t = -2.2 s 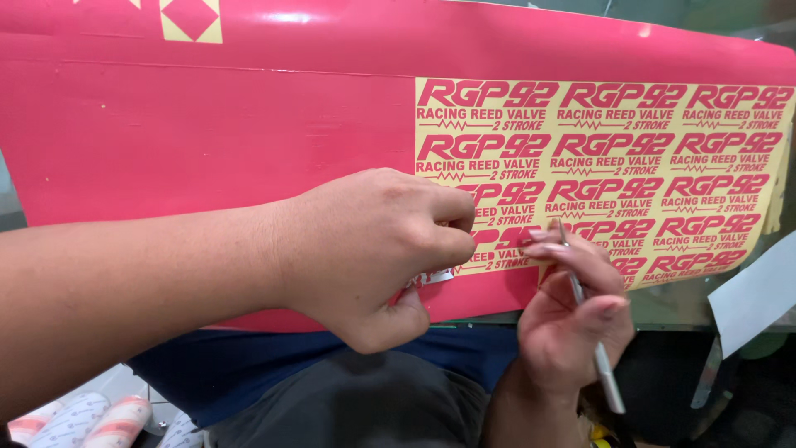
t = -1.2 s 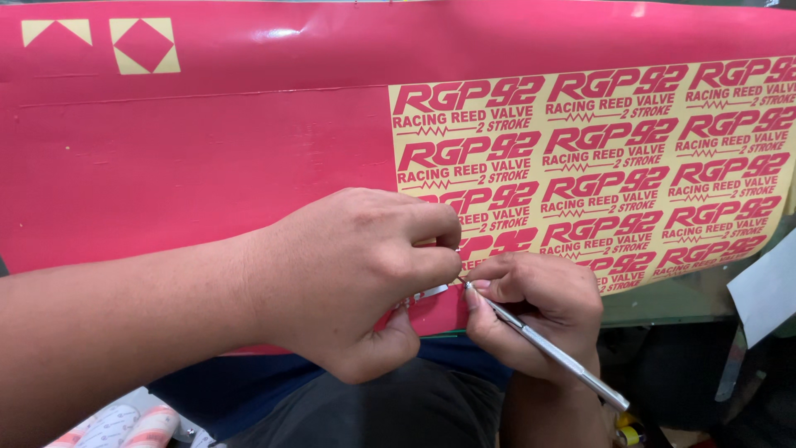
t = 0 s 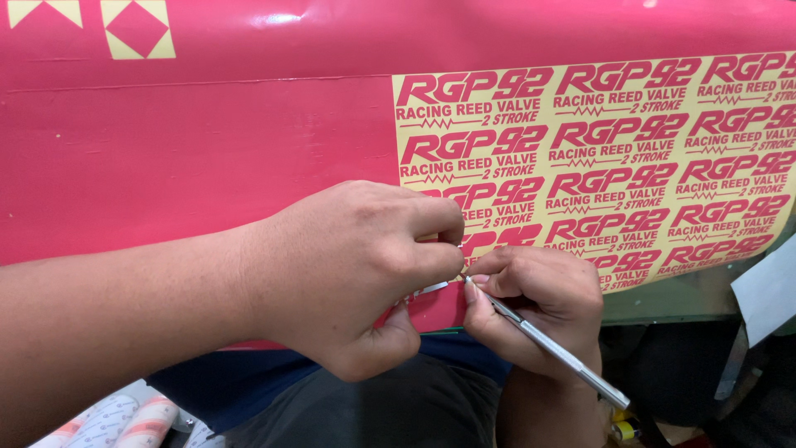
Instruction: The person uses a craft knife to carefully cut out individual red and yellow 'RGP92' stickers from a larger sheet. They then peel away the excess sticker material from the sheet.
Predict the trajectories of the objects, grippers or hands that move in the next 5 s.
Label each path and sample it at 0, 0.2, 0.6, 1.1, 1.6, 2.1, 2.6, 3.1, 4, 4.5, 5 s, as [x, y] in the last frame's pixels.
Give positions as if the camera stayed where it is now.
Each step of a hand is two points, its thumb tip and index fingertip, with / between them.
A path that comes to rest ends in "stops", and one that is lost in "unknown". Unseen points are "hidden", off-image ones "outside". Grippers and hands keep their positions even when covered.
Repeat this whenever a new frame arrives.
silver craft knife: [542, 339] [543, 340] [542, 340] [541, 342] [550, 342] [514, 301] [500, 295] [502, 295] [499, 293] [501, 295] [503, 305]
right hand: [459, 283]/[488, 303] [461, 283]/[489, 302] [462, 282]/[491, 302] [461, 284]/[489, 304] [469, 286]/[492, 307] [468, 262]/[497, 259] [458, 263]/[485, 253] [456, 264]/[487, 257] [453, 262]/[484, 254] [453, 263]/[488, 256] [452, 272]/[490, 270]

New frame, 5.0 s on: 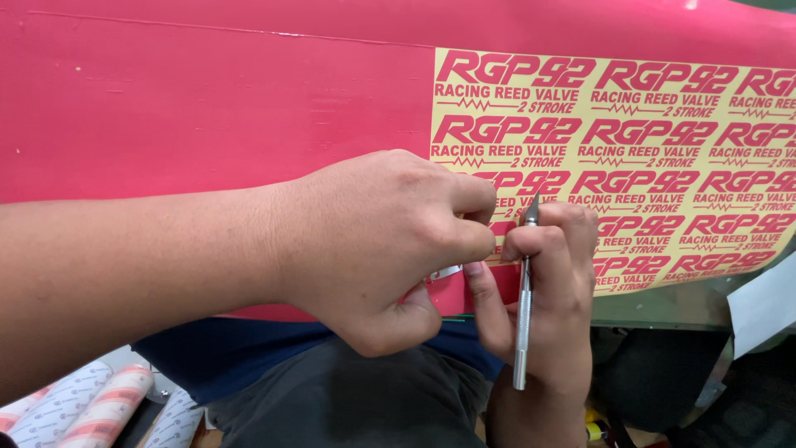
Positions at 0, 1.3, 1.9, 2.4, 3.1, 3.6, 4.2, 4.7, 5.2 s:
left hand: [417, 296]/[440, 267] [412, 299]/[435, 270] [409, 301]/[470, 277] [414, 299]/[437, 269] stops

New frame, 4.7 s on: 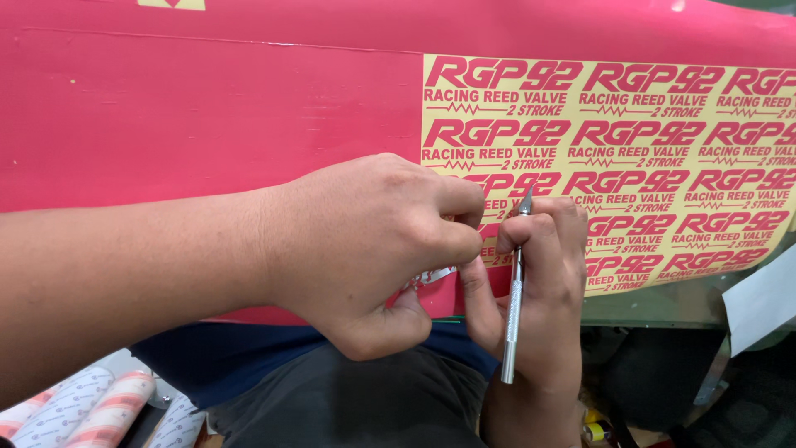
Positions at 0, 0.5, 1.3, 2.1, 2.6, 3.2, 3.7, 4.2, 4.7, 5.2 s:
left hand: [404, 302]/[428, 272] [407, 301]/[427, 270] [407, 299]/[425, 270] [407, 299]/[415, 268] [400, 300]/[412, 269] [397, 292]/[423, 268] [399, 295]/[417, 271] [401, 292]/[413, 269] [434, 307]/[421, 264] [403, 279]/[425, 260]

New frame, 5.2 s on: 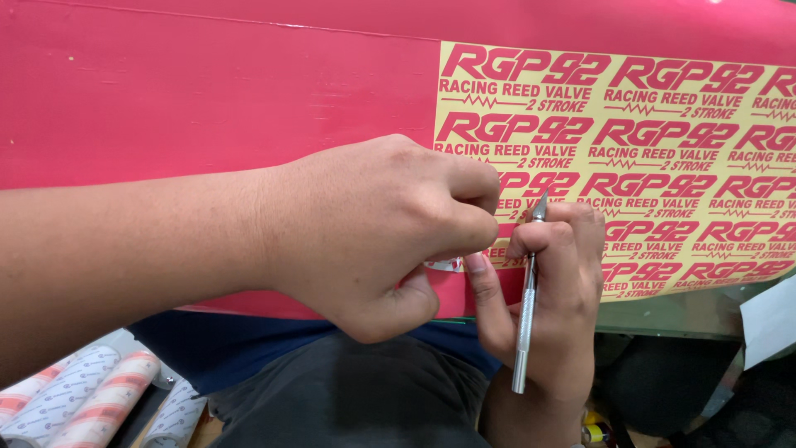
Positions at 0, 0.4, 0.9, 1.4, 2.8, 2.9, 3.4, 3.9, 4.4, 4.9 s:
strip of excess red-and-white vinyl: [445, 264] [447, 263] [441, 261] [438, 258] [436, 262] [438, 264] [433, 261] stops
left hand: [412, 277]/[436, 259] [415, 275]/[441, 254] [411, 267]/[428, 269] [409, 269]/[429, 264] [410, 270]/[434, 267] [410, 270]/[434, 269] [410, 270]/[435, 267] [397, 268]/[429, 264] stops

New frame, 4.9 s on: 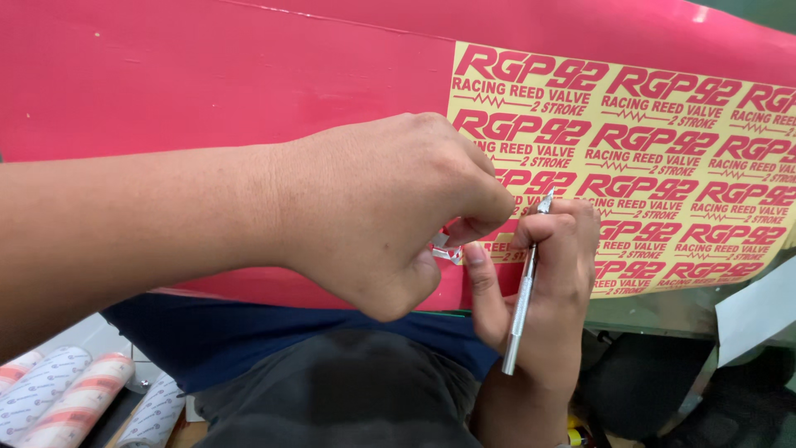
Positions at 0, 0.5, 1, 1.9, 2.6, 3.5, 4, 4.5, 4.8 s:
silver craft knife: [526, 283] [584, 349] [519, 294] [520, 292] stops
left hand: [414, 253]/[442, 254] [427, 241]/[438, 238] [426, 253]/[441, 242] [425, 268]/[440, 249] [420, 271]/[436, 251] [418, 275]/[432, 254] stops
right hand: [475, 240]/[523, 252] [587, 336]/[559, 283] [484, 252]/[522, 197] [477, 252]/[527, 195] stops

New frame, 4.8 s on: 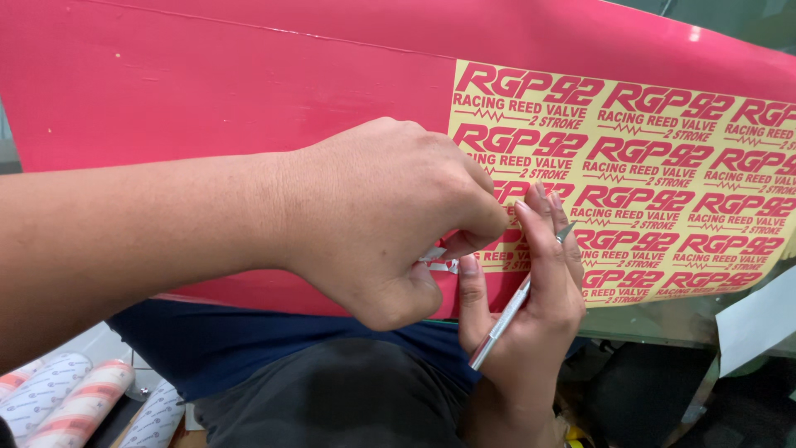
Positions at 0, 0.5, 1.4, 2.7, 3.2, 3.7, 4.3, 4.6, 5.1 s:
left hand: [418, 281]/[429, 262] [416, 277]/[430, 260] [414, 260]/[425, 250] [411, 258]/[419, 250] [408, 258]/[415, 249] [399, 248]/[398, 237] [402, 251]/[412, 244] [406, 254]/[410, 244] [391, 252]/[395, 243]

